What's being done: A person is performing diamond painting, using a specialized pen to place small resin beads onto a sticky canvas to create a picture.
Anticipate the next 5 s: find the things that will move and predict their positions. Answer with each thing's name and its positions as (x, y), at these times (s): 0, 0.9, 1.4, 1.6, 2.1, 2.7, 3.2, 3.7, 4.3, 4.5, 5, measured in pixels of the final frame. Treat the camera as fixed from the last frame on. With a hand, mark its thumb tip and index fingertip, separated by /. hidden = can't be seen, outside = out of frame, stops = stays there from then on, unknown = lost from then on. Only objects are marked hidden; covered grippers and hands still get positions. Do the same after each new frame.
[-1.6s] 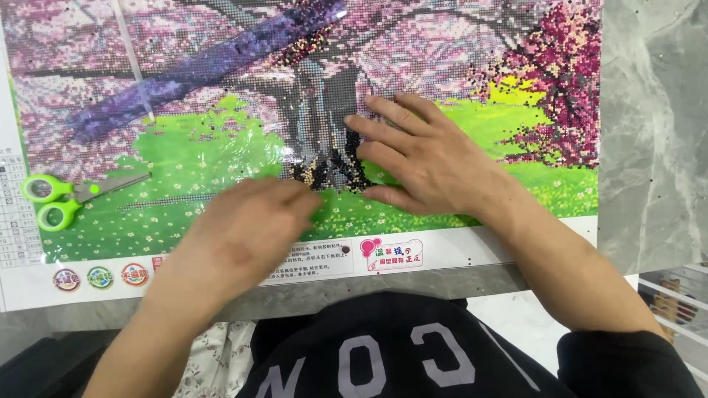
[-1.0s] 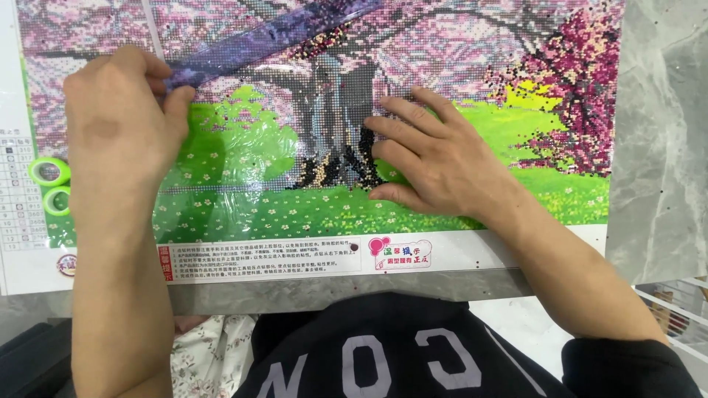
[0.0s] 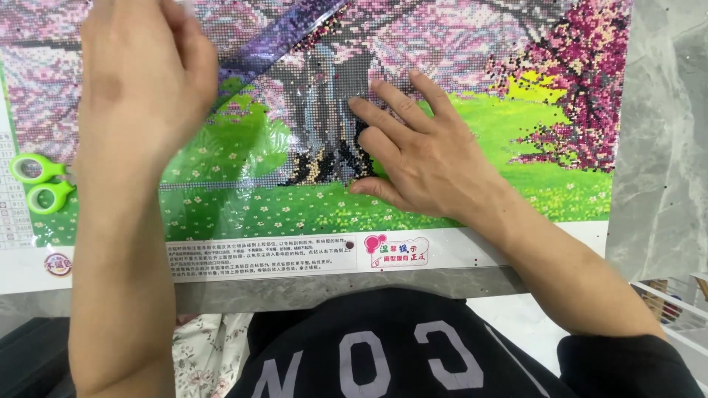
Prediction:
translucent white diamond painting pen: (186, 7) (284, 52) (267, 52) (272, 55) (253, 54) (237, 55) (222, 54) (236, 54) (172, 45) (108, 24) (82, 83)
left hand: (181, 24)/(174, 30) (320, 74)/(316, 62) (313, 71)/(307, 57) (315, 73)/(310, 60) (305, 73)/(300, 61) (291, 70)/(287, 59) (282, 71)/(279, 60) (292, 75)/(290, 61) (231, 51)/(215, 38) (166, 24)/(149, 17) (180, 67)/(164, 67)
right hand: (346, 192)/(376, 145) (382, 168)/(388, 128) (397, 115)/(423, 120) (383, 101)/(384, 99) (383, 102)/(388, 100) (382, 90)/(379, 94) (402, 121)/(408, 123) (415, 190)/(424, 179) (362, 41)/(358, 35) outside (353, 70)/(336, 50)

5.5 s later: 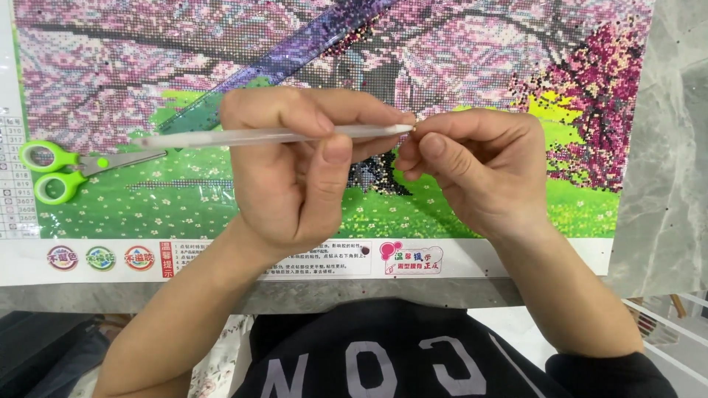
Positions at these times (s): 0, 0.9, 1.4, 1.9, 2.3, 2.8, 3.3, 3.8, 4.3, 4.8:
translucent white diamond painting pen: (277, 136) (283, 123) (289, 129) (272, 96) (288, 137) (295, 153) (278, 80) (275, 79) (277, 81) (292, 83)
left hand: (347, 138)/(337, 130) (353, 132)/(338, 120) (358, 137)/(345, 121) (346, 125)/(321, 101) (361, 144)/(352, 132) (361, 142)/(355, 144) (345, 100)/(323, 88) (338, 97)/(313, 81) (348, 98)/(327, 90) (353, 108)/(339, 92)
right hand: (427, 146)/(412, 132) (424, 147)/(414, 134) (424, 148)/(413, 138) (435, 149)/(419, 132) (436, 149)/(418, 130) (439, 146)/(412, 121) (439, 136)/(401, 123) (447, 135)/(403, 127) (442, 132)/(401, 127) (451, 129)/(401, 122)

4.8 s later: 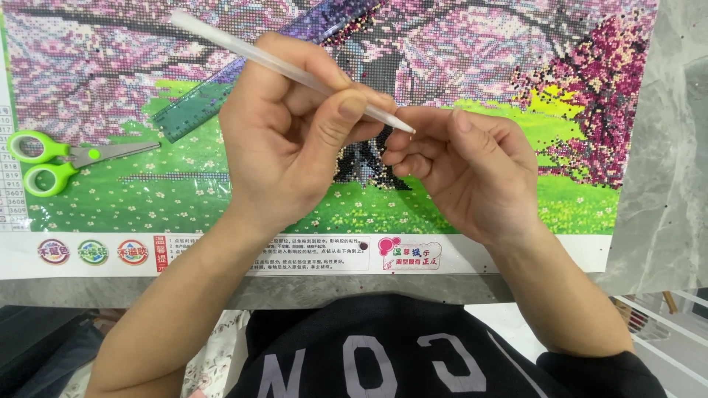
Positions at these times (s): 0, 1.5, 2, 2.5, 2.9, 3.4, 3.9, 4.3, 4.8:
translucent white diamond painting pen: (292, 72) (236, 115) (234, 102) (259, 79) (252, 82) (274, 98) (295, 118) (306, 126) (280, 97)
left hand: (356, 99)/(341, 83) (283, 124)/(280, 124) (278, 114)/(271, 111) (307, 93)/(299, 91) (302, 96)/(292, 90) (324, 113)/(311, 112) (331, 127)/(321, 125) (338, 130)/(328, 128) (324, 110)/(314, 111)
right hand: (454, 123)/(403, 115) (404, 15)/(411, 35) (443, 124)/(440, 100) (381, 185)/(356, 153) (364, 191)/(348, 145) (382, 170)/(377, 146) (371, 172)/(361, 142) (374, 171)/(364, 138) (357, 180)/(347, 144)

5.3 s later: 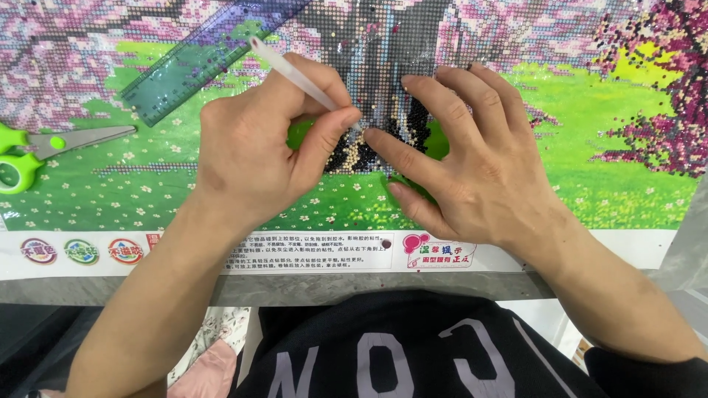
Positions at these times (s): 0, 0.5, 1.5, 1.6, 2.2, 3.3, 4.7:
translucent white diamond painting pen: (306, 85) (302, 77) (280, 58) (280, 58) (279, 56) (332, 252) (294, 166)
left hand: (352, 106)/(339, 102) (349, 104)/(335, 97) (340, 76)/(324, 71) (341, 75)/(324, 73) (339, 76)/(323, 69) (397, 204)/(400, 208) (379, 202)/(366, 178)
right hand: (384, 179)/(372, 133) (384, 178)/(372, 133) (393, 162)/(383, 117) (392, 163)/(383, 122) (443, 159)/(462, 155) (456, 174)/(440, 162) (437, 213)/(471, 186)

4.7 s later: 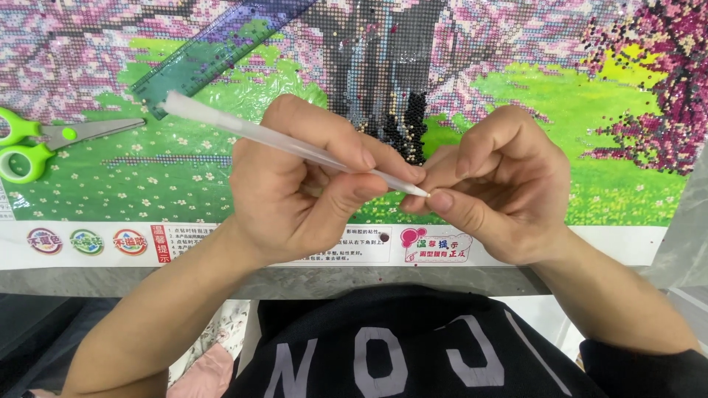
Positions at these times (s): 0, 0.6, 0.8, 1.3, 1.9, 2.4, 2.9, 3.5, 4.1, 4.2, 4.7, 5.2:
translucent white diamond painting pen: (297, 147) (297, 137) (238, 89) (265, 65) (264, 65) (269, 70) (274, 78) (275, 85) (243, 71) (243, 70) (263, 74) (276, 70)
left hand: (376, 182)/(364, 160) (378, 176)/(359, 150) (336, 130)/(320, 109) (330, 102)/(314, 85) (323, 97)/(309, 83) (325, 111)/(307, 90) (329, 111)/(312, 108) (329, 115)/(314, 110) (308, 83)/(290, 87) (303, 78)/(286, 85) (323, 86)/(303, 90) (330, 90)/(309, 84)
right hand: (432, 200)/(464, 173) (434, 182)/(464, 156) (440, 168)/(460, 152) (421, 176)/(439, 149) (429, 179)/(444, 154) (396, 192)/(399, 186) (393, 192)/(396, 187) (387, 193)/(389, 190) (346, 226)/(346, 149) (338, 232)/(329, 138) (333, 230)/(324, 128) (343, 224)/(354, 135)

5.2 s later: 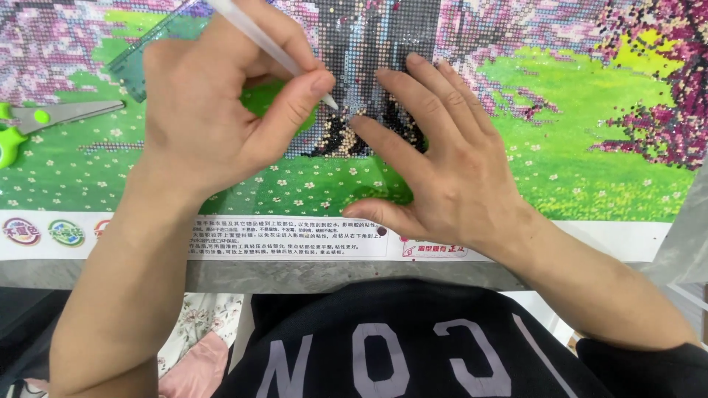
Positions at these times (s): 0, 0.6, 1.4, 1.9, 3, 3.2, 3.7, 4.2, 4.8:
translucent white diamond painting pen: (271, 48) (287, 54) (288, 55) (290, 55) (291, 53) (290, 54) (288, 54) (292, 54) (296, 57)
left hand: (331, 72)/(308, 64) (345, 87)/(323, 78) (344, 81)/(318, 72) (347, 81)/(318, 71) (335, 67)/(312, 68) (329, 55)/(306, 56) (328, 58)/(305, 58) (336, 67)/(308, 63) (336, 68)/(311, 62)

